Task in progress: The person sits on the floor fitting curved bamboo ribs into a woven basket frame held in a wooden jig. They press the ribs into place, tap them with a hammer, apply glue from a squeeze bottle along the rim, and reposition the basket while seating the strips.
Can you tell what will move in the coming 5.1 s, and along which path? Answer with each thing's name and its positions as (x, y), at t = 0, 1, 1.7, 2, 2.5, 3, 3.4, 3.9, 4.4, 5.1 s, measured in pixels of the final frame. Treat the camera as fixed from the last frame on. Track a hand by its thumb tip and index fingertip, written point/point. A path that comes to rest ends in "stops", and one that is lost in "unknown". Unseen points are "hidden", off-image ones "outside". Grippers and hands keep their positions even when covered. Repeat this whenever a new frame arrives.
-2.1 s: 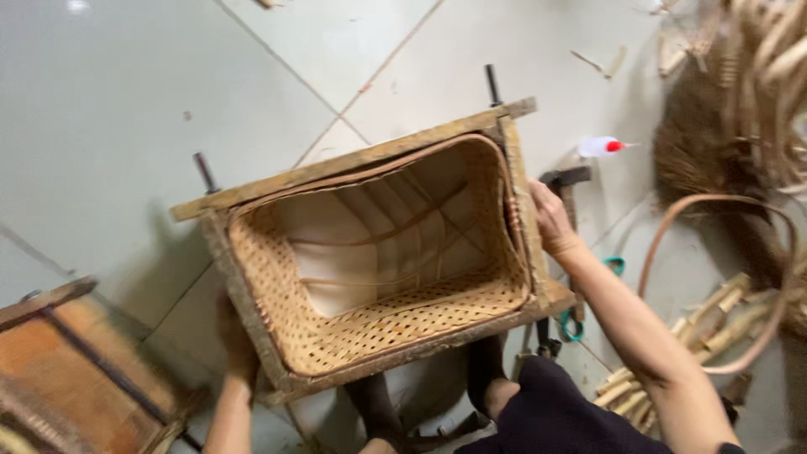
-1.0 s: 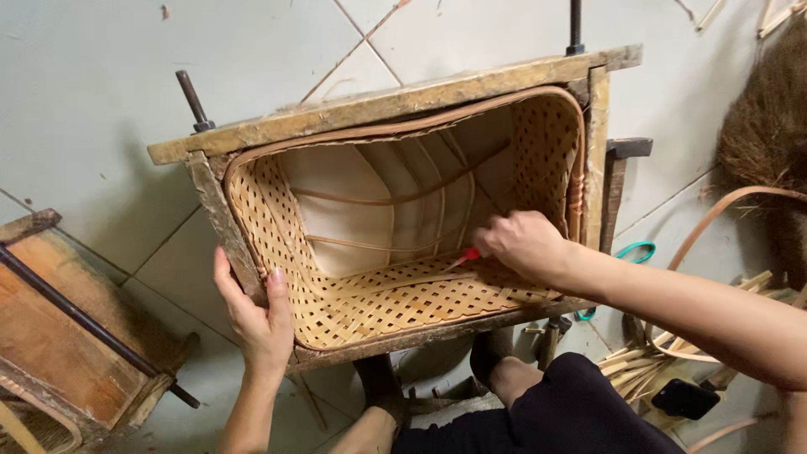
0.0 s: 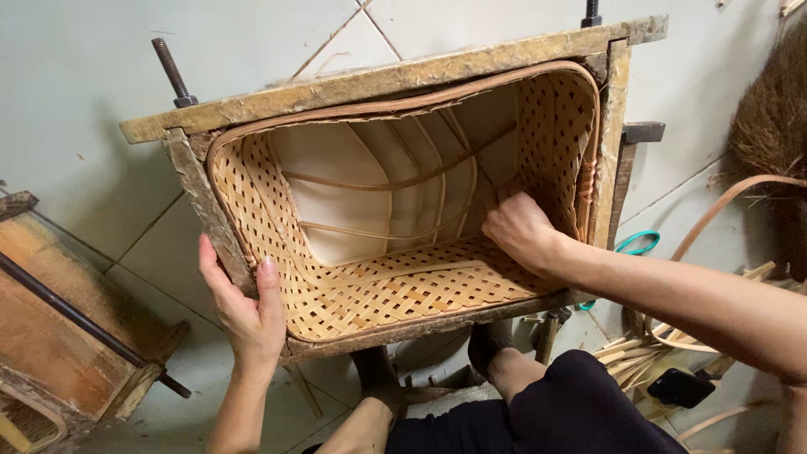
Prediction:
woven basket in pale wooden jig: (403, 202) (411, 202) (427, 193) (428, 194) (430, 193) (431, 194) (425, 196) (425, 195) (424, 195) (417, 195)
glue bottle with red cap: hidden hidden hidden hidden (341, 200) (331, 193) (387, 148) (384, 121) (371, 115) (454, 118)
left hand: (267, 263)/(206, 235) (270, 259)/(208, 230) (273, 254)/(212, 227) (275, 255)/(212, 228) (275, 251)/(212, 225) stops
right hand: (515, 238)/(491, 220) (467, 246)/(448, 231) (396, 242)/(391, 235) (397, 257)/(394, 242) (355, 198)/(342, 176) (356, 198)/(333, 174) (401, 168)/(396, 135) (387, 137)/(393, 102) (372, 128)/(375, 95) (451, 131)/(458, 105)

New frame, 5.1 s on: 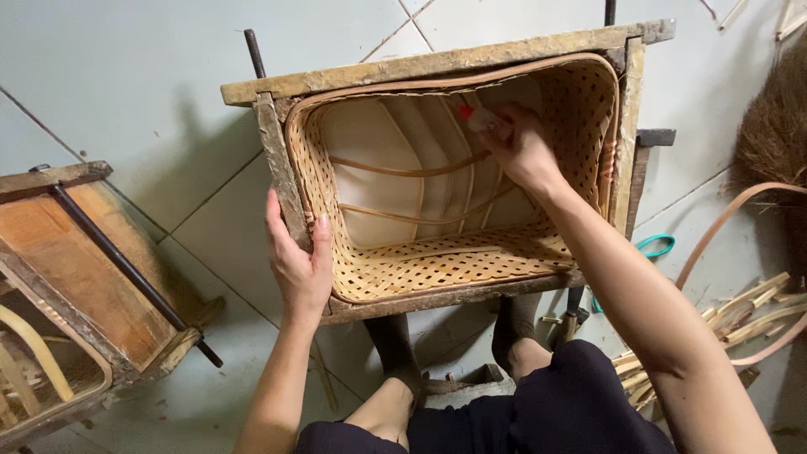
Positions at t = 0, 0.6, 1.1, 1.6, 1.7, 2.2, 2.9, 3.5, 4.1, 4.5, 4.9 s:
woven basket in pale wooden jig: (451, 180) (450, 182) (450, 185) (450, 185) (450, 185) (445, 186) (443, 187) (455, 181) (465, 173) (417, 107) outside
glue bottle with red cap: (484, 121) (473, 113) (514, 131) (510, 125) (512, 125) (519, 191) (523, 191) (685, 94) (700, 97) stops
left hand: (322, 219)/(271, 190) (320, 220)/(270, 193) (320, 221)/(268, 193) (319, 223)/(268, 193) (319, 223)/(268, 193) (318, 223)/(267, 193) (319, 223)/(267, 194) (483, 302)/(491, 250) (449, 282)/(467, 248) (372, 223)/(388, 197) (372, 106)/(341, 19)
right hand: (481, 132)/(488, 110) (476, 128)/(486, 98) (505, 139)/(520, 124) (498, 124)/(508, 125) (501, 130)/(502, 135) (517, 197)/(507, 195) (523, 189)/(512, 191) (658, 114)/(676, 88) (687, 110)/(728, 95) (563, 167)/(549, 152) (401, 128)/(396, 72)

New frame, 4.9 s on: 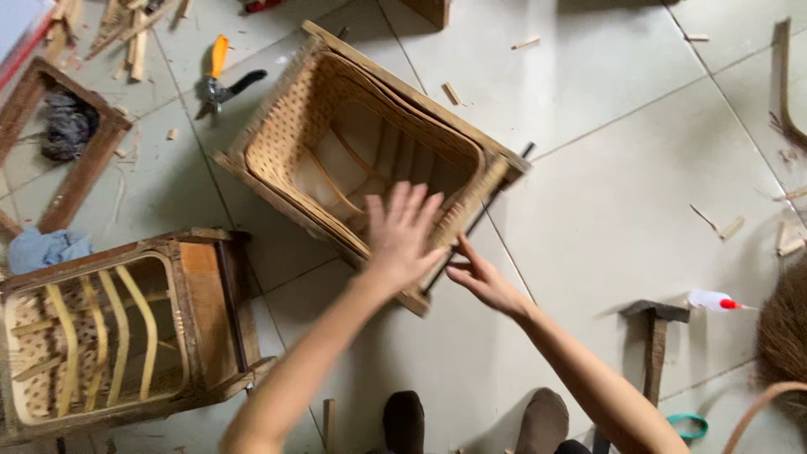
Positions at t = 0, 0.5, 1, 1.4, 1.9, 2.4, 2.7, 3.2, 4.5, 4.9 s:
woven basket in pale wooden jig: (372, 164) (320, 131) (233, 108) (272, 106) (272, 106) (244, 104) (265, 121) (267, 117) (249, 91) (249, 91)
glue bottle with red cap: (710, 300) (710, 300) (710, 300) (710, 300) (710, 300) (710, 300) (712, 294) (650, 182) (437, 61) hidden
ribbed basket in reddish wooden jig: (120, 338) (120, 338) (120, 338) (120, 338) (120, 338) (120, 338) (120, 338) (120, 338) (69, 315) (88, 322)
left hand: (436, 252)/(429, 198) (408, 195)/(423, 157) (287, 204)/(295, 168) (435, 315)/(445, 249) (333, 235)/(307, 144) (281, 207)/(250, 193) (348, 190)/(326, 203) (363, 161)/(335, 161) (215, 324)/(176, 324) (220, 319)/(219, 311)
right hand: (454, 272)/(459, 233) (556, 305)/(545, 291) (713, 348)/(726, 349) (682, 327)/(749, 324) (677, 308)/(730, 296) (690, 293)/(700, 300) (687, 264)/(754, 261) (611, 183)/(632, 165) (593, 224)/(593, 215) (570, 304)/(564, 289)

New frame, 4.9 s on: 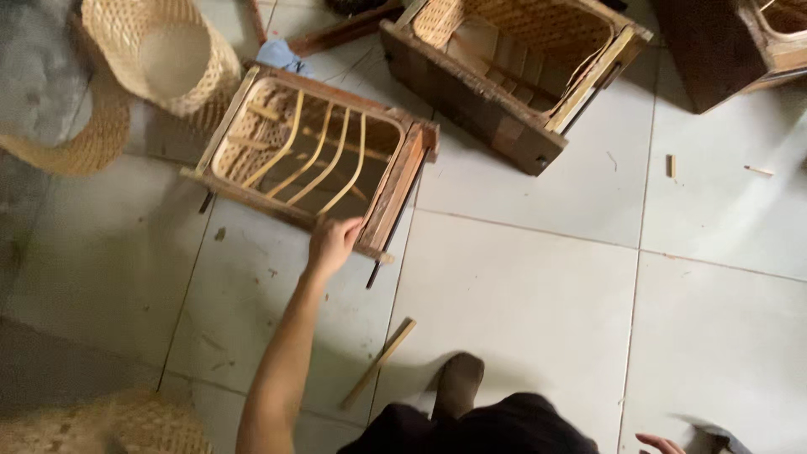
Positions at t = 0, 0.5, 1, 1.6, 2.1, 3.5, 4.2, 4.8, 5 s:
ribbed basket in reddish wooden jig: (315, 164) (334, 172) (381, 219) (402, 231) (408, 255) (605, 367) (566, 346) (574, 348) (587, 358)
wooden-handled hammer: (724, 440) (724, 440) (724, 440) (724, 440) (724, 440) (724, 440) outside outside outside
left hand: (363, 224)/(363, 217) (400, 231)/(400, 235) (311, 228)/(292, 209) (318, 256)/(309, 265) (322, 290)/(318, 290) (544, 366)/(566, 354) outside outside outside
right hand: (630, 417)/(628, 401) (610, 426)/(604, 408) (588, 432)/(578, 410) (570, 370)/(578, 334) (520, 326)/(526, 318) outside outside outside outside

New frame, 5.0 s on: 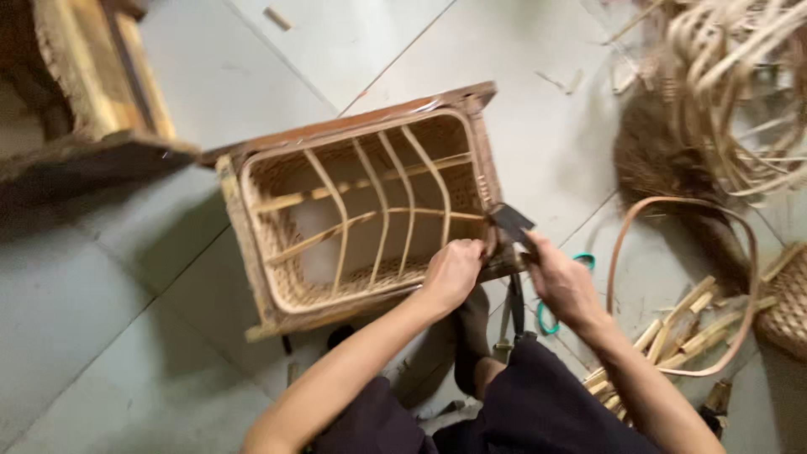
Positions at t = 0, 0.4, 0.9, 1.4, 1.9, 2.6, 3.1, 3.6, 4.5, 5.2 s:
ribbed basket in reddish wooden jig: (363, 212) (383, 195) (392, 185) (334, 237) (120, 352) (51, 362) (2, 394) stops
wooden-handled hammer: (525, 242) (569, 249) (545, 221) (547, 252) (547, 252) (544, 243) (531, 207) outside outside (575, 266)
ribbed basket in grey-brown wooden jig: hidden hidden hidden hidden hidden outside outside outside outside (418, 128)
left hand: (480, 252)/(477, 250) (286, 275)/(268, 247) (297, 248)/(270, 235) (279, 314)/(261, 304) (225, 345)/(185, 338) (242, 317)/(230, 309) (313, 175)/(296, 137) (334, 176)/(304, 107) (336, 147)/(305, 82) (414, 241)/(421, 210)
right hand: (532, 263)/(534, 238) (560, 266)/(564, 253) (538, 225)/(558, 203) (484, 257)/(487, 226) (369, 315)/(344, 302) (533, 280)/(551, 253) (518, 230)/(525, 231) (486, 15)/(493, 36) (491, 7)/(504, 13) (522, 314)/(525, 314)

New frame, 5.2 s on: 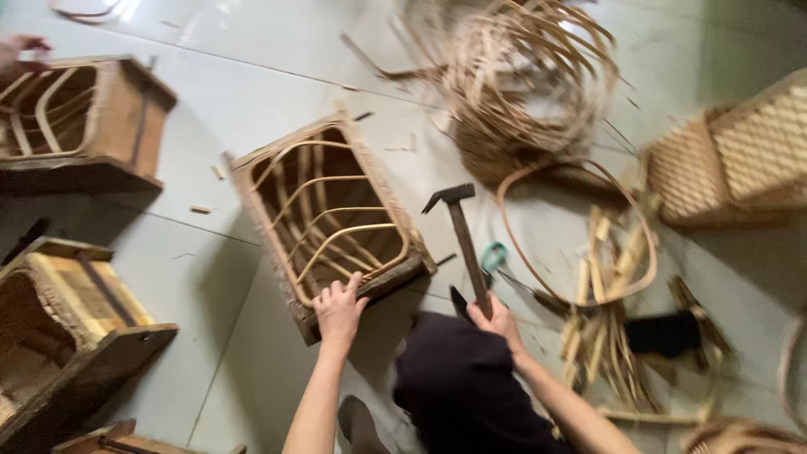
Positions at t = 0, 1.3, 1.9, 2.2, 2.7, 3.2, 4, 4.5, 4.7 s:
ribbed basket in grey-brown wooden jig: (330, 221) (369, 261) (376, 266) (381, 269) (381, 268) (384, 269) (389, 271) (389, 276) (387, 282)
bunch of curved bamboo ribs: (330, 224) (330, 224) (386, 271) (410, 266) (410, 268) (385, 238) (371, 198) (423, 247) (404, 258)
left hand: (366, 299)/(356, 273) (407, 334)/(406, 320) (370, 362)/(332, 347) (370, 364)/(338, 348) (375, 364)/(336, 350) (339, 316)/(304, 307) (340, 317)/(307, 309) (327, 299)/(300, 297) (327, 304)/(298, 301)
right hand: (472, 307)/(478, 306) (543, 288)/(532, 274) (358, 362)/(370, 339) (356, 333)/(362, 325) (350, 338)/(362, 320) (329, 298)/(330, 279) (311, 258)/(312, 239) (362, 204)/(364, 207) (348, 210)/(355, 213)

